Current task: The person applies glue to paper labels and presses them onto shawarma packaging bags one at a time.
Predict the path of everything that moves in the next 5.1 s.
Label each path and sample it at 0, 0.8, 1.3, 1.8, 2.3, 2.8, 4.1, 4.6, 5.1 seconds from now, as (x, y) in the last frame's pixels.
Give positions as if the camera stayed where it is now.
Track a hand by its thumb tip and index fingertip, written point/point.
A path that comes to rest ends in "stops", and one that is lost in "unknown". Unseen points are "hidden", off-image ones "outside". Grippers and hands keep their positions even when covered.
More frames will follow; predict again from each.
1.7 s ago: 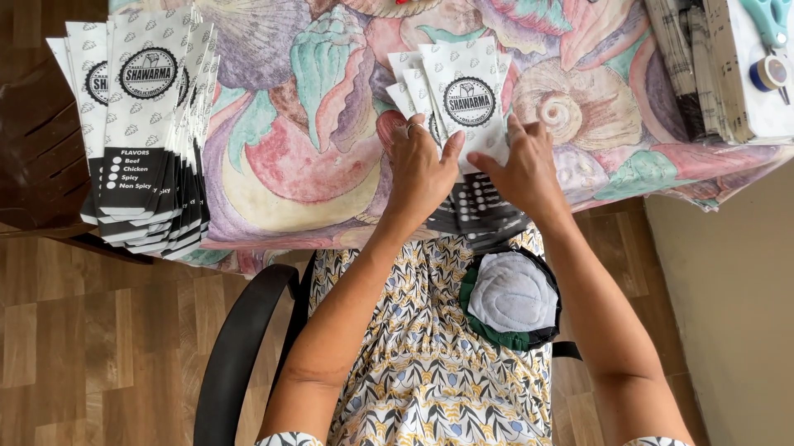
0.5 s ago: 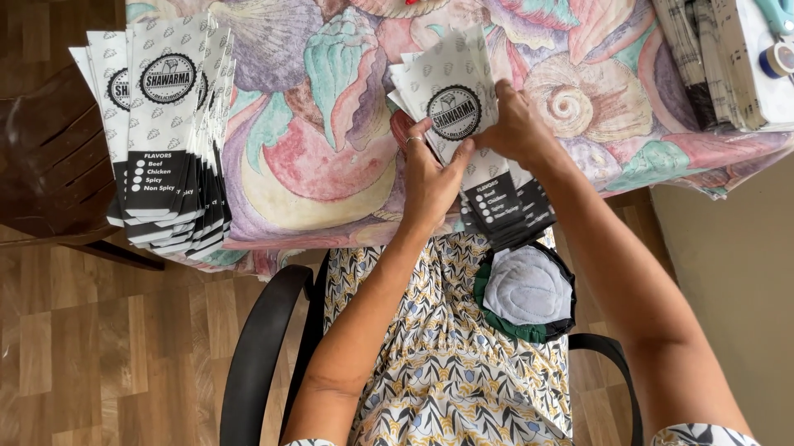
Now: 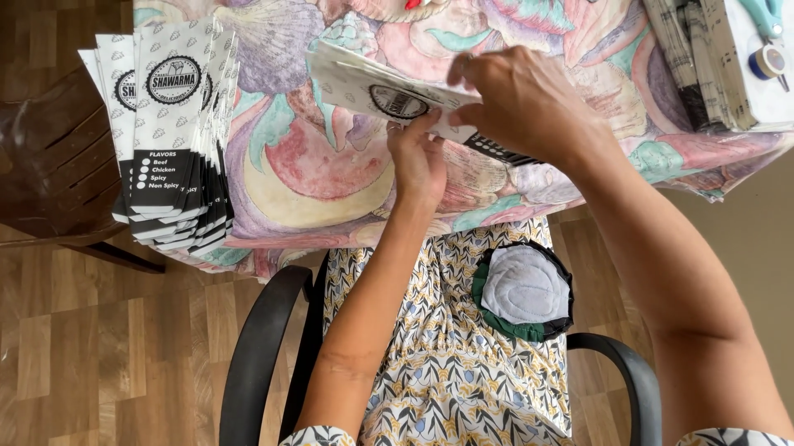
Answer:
stack of shawarma bags: (424, 108) (434, 103) (425, 108) (414, 107) (424, 105) (416, 104) (451, 137) stops
left hand: (445, 115)/(422, 96) (421, 125)/(412, 126) (428, 126)/(407, 132) (417, 129)/(405, 129) (424, 132)/(409, 128) (422, 133)/(409, 129) (371, 142)/(333, 85) (402, 138)/(379, 90) (402, 145)/(379, 92)
right hand: (451, 111)/(460, 76) (511, 116)/(517, 93) (504, 163)/(532, 110) (553, 122)/(551, 107) (536, 124)/(530, 104) (538, 139)/(575, 97) (518, 154)/(533, 126) (564, 145)/(574, 126) (552, 127)/(557, 118)

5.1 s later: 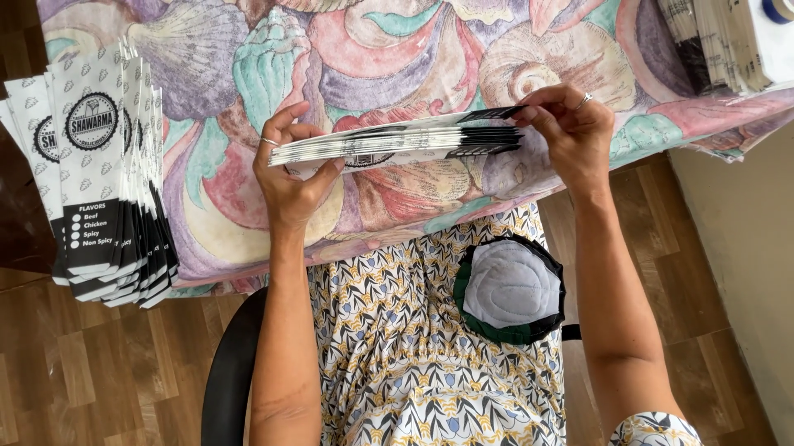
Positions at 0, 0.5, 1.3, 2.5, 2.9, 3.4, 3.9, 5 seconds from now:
right hand: (516, 114)/(519, 104) (523, 134)/(527, 132) (511, 149)/(518, 143) (514, 155)/(516, 146) (510, 147)/(519, 142) (516, 159)/(518, 142) (513, 147)/(526, 136) (517, 146)/(523, 135)

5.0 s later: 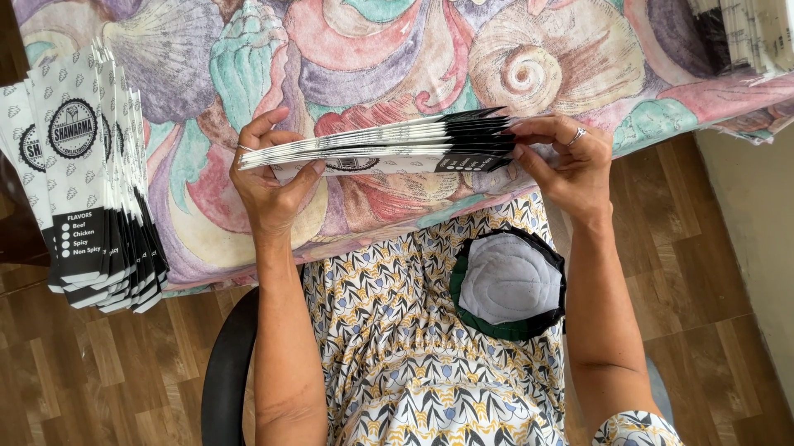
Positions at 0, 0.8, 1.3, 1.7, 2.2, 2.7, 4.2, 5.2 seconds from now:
left hand: (325, 160)/(281, 113) (325, 160)/(281, 114) (326, 162)/(280, 113) (325, 161)/(278, 114) (326, 162)/(281, 115) (325, 163)/(279, 116) (324, 160)/(283, 118) (323, 160)/(295, 125)
right hand: (510, 142)/(515, 131) (484, 161)/(509, 158) (509, 156)/(520, 157) (510, 149)/(520, 144) (510, 134)/(512, 132) (514, 128)/(517, 129) (486, 152)/(497, 130) (493, 145)/(501, 102)

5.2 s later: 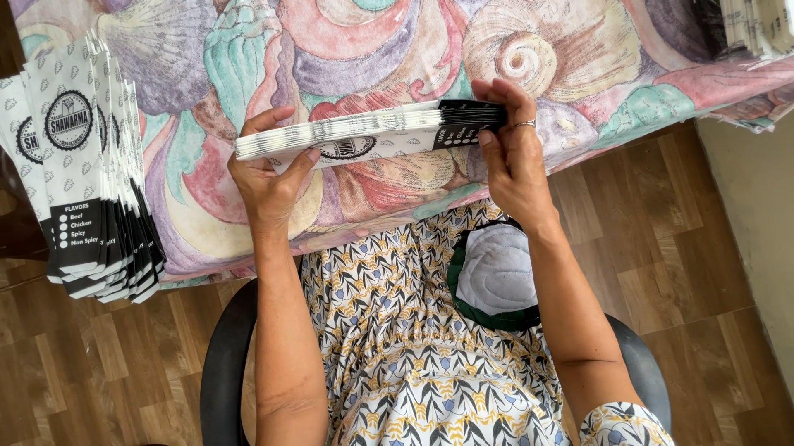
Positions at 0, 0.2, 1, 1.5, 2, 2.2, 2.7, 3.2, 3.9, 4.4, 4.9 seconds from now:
stack of shawarma bags: (370, 131) (373, 136) (402, 276) (396, 355) outside (400, 401) (403, 381) (400, 352) (401, 191) (373, 141) (369, 128)
left hand: (319, 148)/(290, 113) (321, 147)/(292, 114) (305, 306)/(250, 196) (450, 430)/(428, 409) (425, 436)/(441, 419) (431, 364)/(427, 353) (415, 342)/(413, 334) (401, 332)/(398, 321) (293, 233)/(255, 165) (316, 167)/(277, 119) (308, 149)/(280, 112)
right hand: (488, 132)/(495, 88) (491, 130)/(493, 109) (526, 262)/(551, 219) (445, 426)/(440, 411) (461, 437)/(447, 402) (457, 362)/(452, 334) (422, 358)/(423, 332) (462, 328)/(452, 325) (542, 139)/(568, 110) (448, 133)/(465, 80) (486, 108)/(491, 93)

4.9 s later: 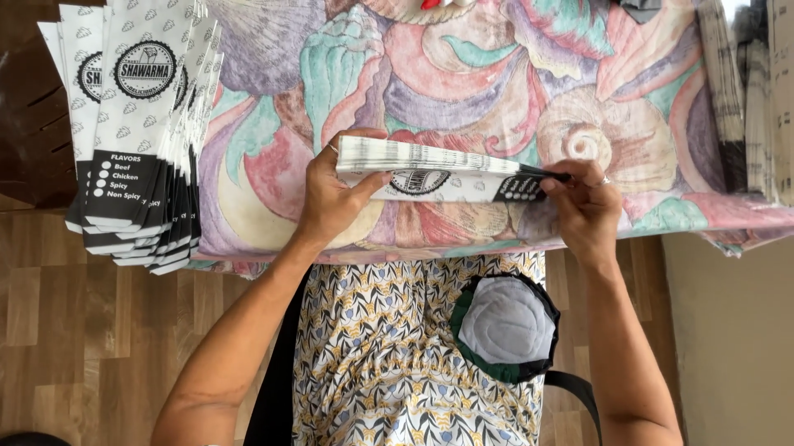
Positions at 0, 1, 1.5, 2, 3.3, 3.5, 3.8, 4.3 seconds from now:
black and white shawarma bag: hidden hidden hidden hidden hidden hidden (211, 154) (414, 160)
fanned bunch of shawarma bags: hidden hidden hidden hidden hidden hidden (179, 162) (312, 156)
left hand: (386, 174)/(377, 134) (368, 167)/(365, 148) (498, 339)/(504, 301) (490, 323)/(500, 316) (282, 204)/(273, 215) (128, 155)/(109, 142) (270, 179)/(223, 146) (371, 204)/(353, 160)
right hand: (547, 181)/(555, 171) (664, 52)/(688, 50) (507, 329)/(527, 306) (516, 346)/(524, 324) (517, 360)/(524, 334) (516, 341)/(524, 319) (474, 304)/(478, 282) (423, 225)/(417, 205)

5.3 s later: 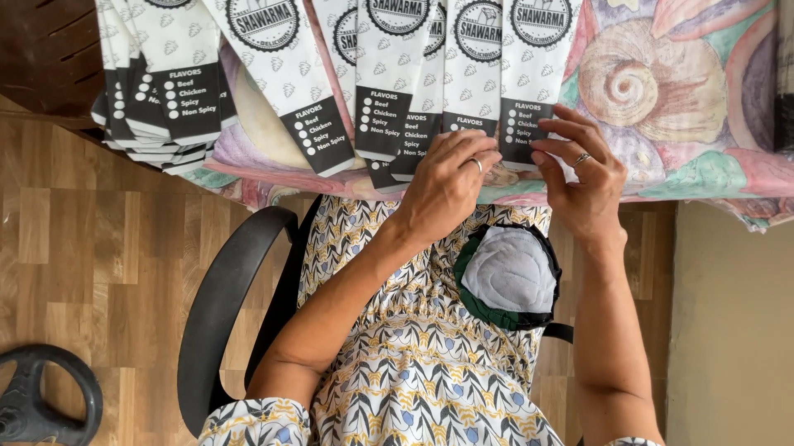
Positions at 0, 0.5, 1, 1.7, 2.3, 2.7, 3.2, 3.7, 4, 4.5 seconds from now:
black and white shawarma bag: (536, 56) (545, 50) (546, 55) (604, 51) (747, 64) (756, 75) stops
black and white shawarma bag: (474, 64) (474, 64) (474, 64) (480, 58) (575, 61) (595, 61) (595, 64) (592, 67) (591, 67) (634, 64)
left hand: (492, 162)/(497, 156) (510, 172)/(509, 165) (510, 152)/(514, 152) (473, 145)/(494, 132) (548, 143)/(578, 112) (561, 180)/(563, 169) (566, 171)/(561, 166) (567, 162)/(565, 158) (557, 160)/(565, 154) (595, 153)/(616, 124)
right hand: (534, 149)/(531, 142) (529, 166)/(532, 164) (532, 160)/(543, 157) (566, 156)/(569, 133) (716, 153)/(716, 123) (587, 174)/(592, 167) (586, 165)/(591, 164) (586, 164)/(596, 160) (591, 166)/(599, 157) (724, 152)/(726, 140)

